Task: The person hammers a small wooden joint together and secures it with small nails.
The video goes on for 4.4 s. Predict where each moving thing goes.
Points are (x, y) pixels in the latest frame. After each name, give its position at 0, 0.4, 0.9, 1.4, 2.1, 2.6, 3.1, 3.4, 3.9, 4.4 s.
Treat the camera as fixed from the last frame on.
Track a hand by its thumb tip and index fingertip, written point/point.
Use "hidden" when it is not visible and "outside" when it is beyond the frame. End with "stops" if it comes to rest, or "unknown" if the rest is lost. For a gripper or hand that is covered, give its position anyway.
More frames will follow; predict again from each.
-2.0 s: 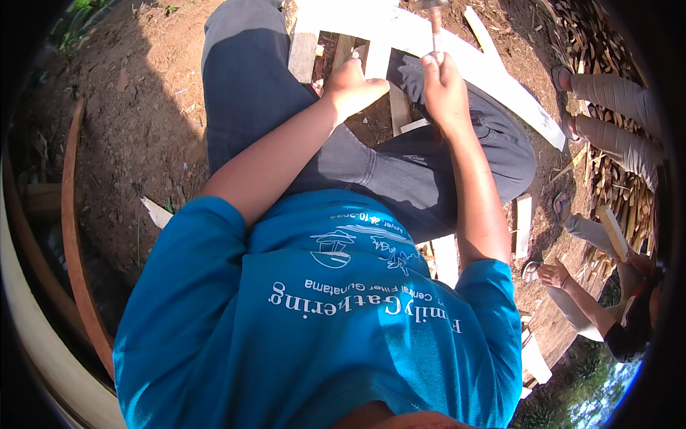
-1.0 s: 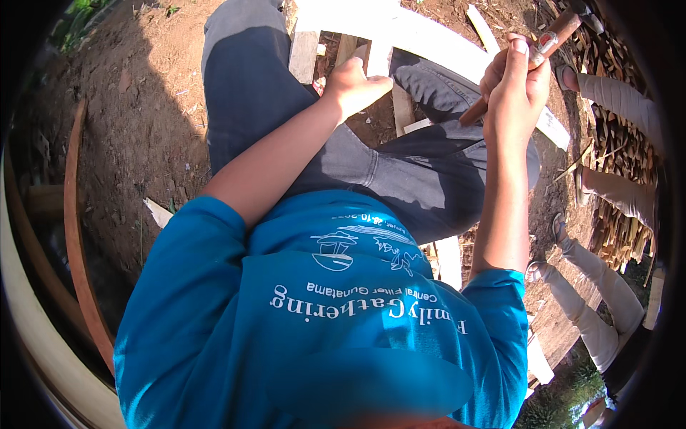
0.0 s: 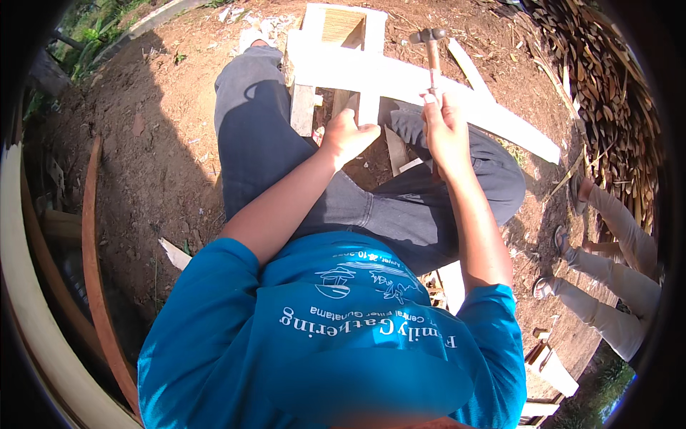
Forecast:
hammer with wooden handle: (435, 82) (431, 90) (533, 80) (455, 78) (456, 83) (457, 87) (443, 79) (405, 101) (473, 63) (457, 80)
right hand: (428, 95)/(421, 95) (426, 103)/(424, 106) (519, 77)/(504, 74) (434, 87)/(432, 88) (434, 84)/(430, 86) (438, 99)/(439, 93) (431, 93)/(426, 90) (397, 113)/(404, 113) (458, 70)/(448, 71) (430, 89)/(425, 94)

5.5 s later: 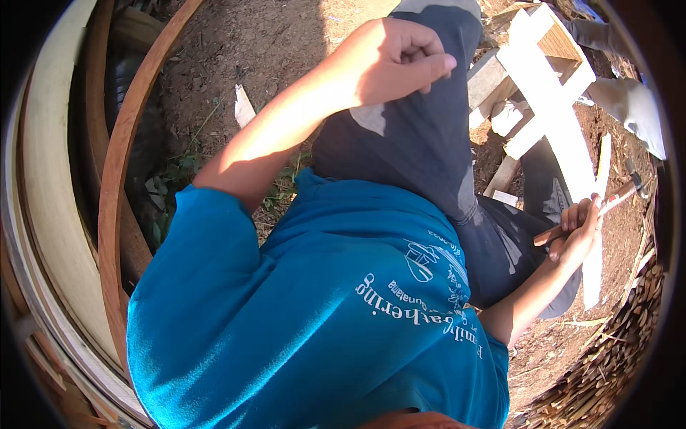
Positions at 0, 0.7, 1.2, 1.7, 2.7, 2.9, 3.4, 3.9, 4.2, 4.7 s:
hammer with wooden handle: (600, 209) (596, 217) (606, 215) (603, 206) (597, 211) (599, 213) (602, 212) (600, 205) (618, 207) (609, 215)
left hand: (451, 66)/(439, 74) (286, 115)/(283, 108) (308, 98)/(304, 86) (314, 101)/(314, 93) (333, 63)/(325, 58) (327, 60)/(316, 61) (308, 53)/(307, 45) (271, 90)/(269, 84) (344, 76)/(345, 70) (331, 78)/(331, 73)
right hand: (597, 198)/(591, 191) (603, 210)/(597, 201) (602, 208)/(598, 202) (598, 199)/(593, 194) (602, 199)/(596, 198) (603, 205)/(596, 200) (604, 199)/(597, 200) (604, 190)/(596, 202) (624, 193)/(617, 199) (614, 200)/(606, 221)

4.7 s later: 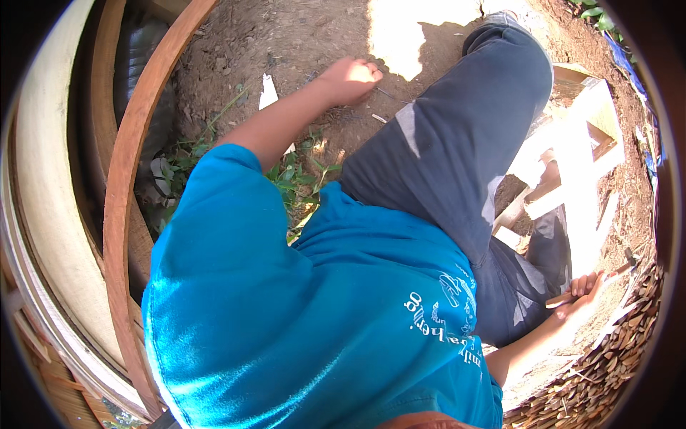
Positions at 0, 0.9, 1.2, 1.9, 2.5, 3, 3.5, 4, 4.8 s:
left hand: (369, 84)/(370, 78) (306, 84)/(301, 71) (375, 70)/(378, 66) (292, 82)/(285, 76) (391, 73)/(389, 71) (387, 74)/(384, 73) (315, 70)/(314, 68) (342, 53)/(339, 47) (354, 20)/(350, 12)
right hand: (606, 271)/(594, 287) (606, 269)/(590, 283) (606, 270)/(592, 283) (598, 270)/(593, 265) (597, 267)/(586, 271) (599, 277)/(594, 274) (601, 277)/(597, 268) (601, 277)/(596, 270) (602, 276)/(595, 276)

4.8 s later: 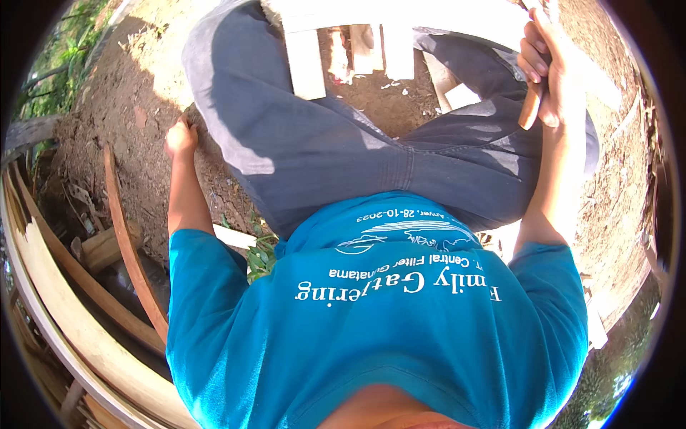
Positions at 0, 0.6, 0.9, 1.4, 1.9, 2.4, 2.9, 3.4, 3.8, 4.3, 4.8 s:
hammer with wooden handle: (544, 38) (549, 35) (551, 35) (550, 38) (548, 36) (547, 33) (542, 22) (533, 39) (513, 34) (497, 22) (486, 44)
small metal nail: hidden hidden hidden hidden hidden (220, 195) (198, 153) outside outside outside hidden
left hand: (194, 127)/(187, 126) (211, 186)/(208, 183) (211, 185)/(212, 185) (220, 192)/(211, 190) (251, 188)/(246, 184) (223, 197)/(220, 197) (198, 161)/(196, 155) outside/(342, 5) (381, 1)/(349, 13) outside outside
right hand: (539, 17)/(536, 28) (542, 14)/(533, 17) (546, 13)/(537, 17) (544, 14)/(534, 20) (542, 13)/(534, 19) (538, 13)/(533, 15) (536, 12)/(525, 14) (519, 22)/(522, 44) (496, 22)/(500, 40) (483, 29)/(472, 29) (473, 56)/(449, 53)

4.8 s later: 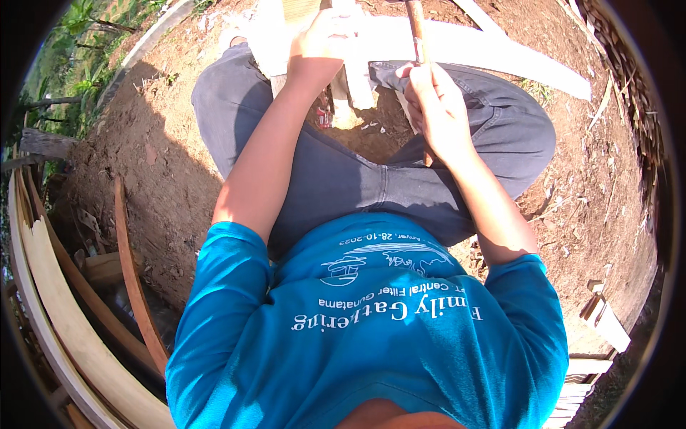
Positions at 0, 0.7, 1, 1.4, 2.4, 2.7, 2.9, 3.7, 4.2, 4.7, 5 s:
hammer with wooden handle: (422, 59) (427, 62) (419, 55) (435, 57) (445, 24) (412, 58) (419, 47) (411, 62) (453, 44) (395, 71) (403, 71)
left hand: (343, 33)/(347, 18) (349, 33)/(354, 23) (344, 29)/(355, 20) (349, 28)/(359, 25) (368, 86)/(366, 84) (374, 85)/(369, 83) (374, 90)/(365, 86) (378, 87)/(371, 84) (373, 85)/(366, 83) (378, 87)/(372, 82) (377, 86)/(372, 83)
right hand: (412, 71)/(396, 75) (414, 76)/(405, 82) (411, 71)/(400, 79) (425, 67)/(416, 78) (444, 39)/(423, 44) (410, 69)/(404, 80) (413, 62)/(407, 71) (409, 73)/(412, 82) (426, 60)/(426, 68) (392, 82)/(405, 92) (397, 83)/(405, 89)

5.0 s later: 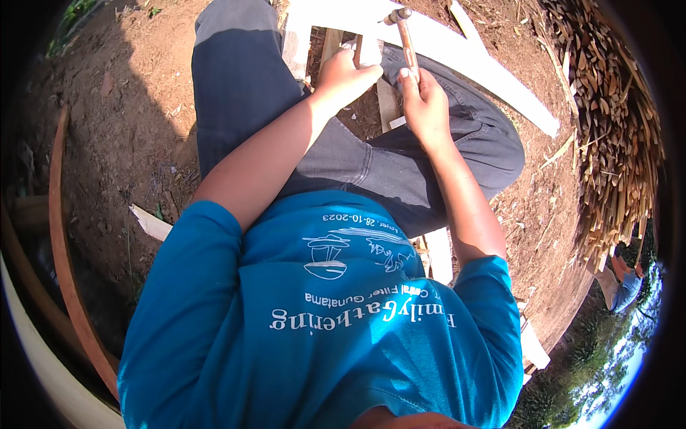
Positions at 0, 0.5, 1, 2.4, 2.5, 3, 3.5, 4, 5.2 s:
hammer with wooden handle: (412, 64) (468, 60) (410, 62) (440, 46) (475, 53) (403, 59) (558, 89) (406, 50) (484, 46)
right hand: (403, 73)/(406, 81) (444, 61)/(435, 74) (402, 70)/(408, 78) (423, 54)/(421, 60) (441, 50)/(432, 62) (407, 66)/(412, 78) (470, 52)/(455, 66) (408, 61)/(411, 69) (447, 49)/(439, 52)

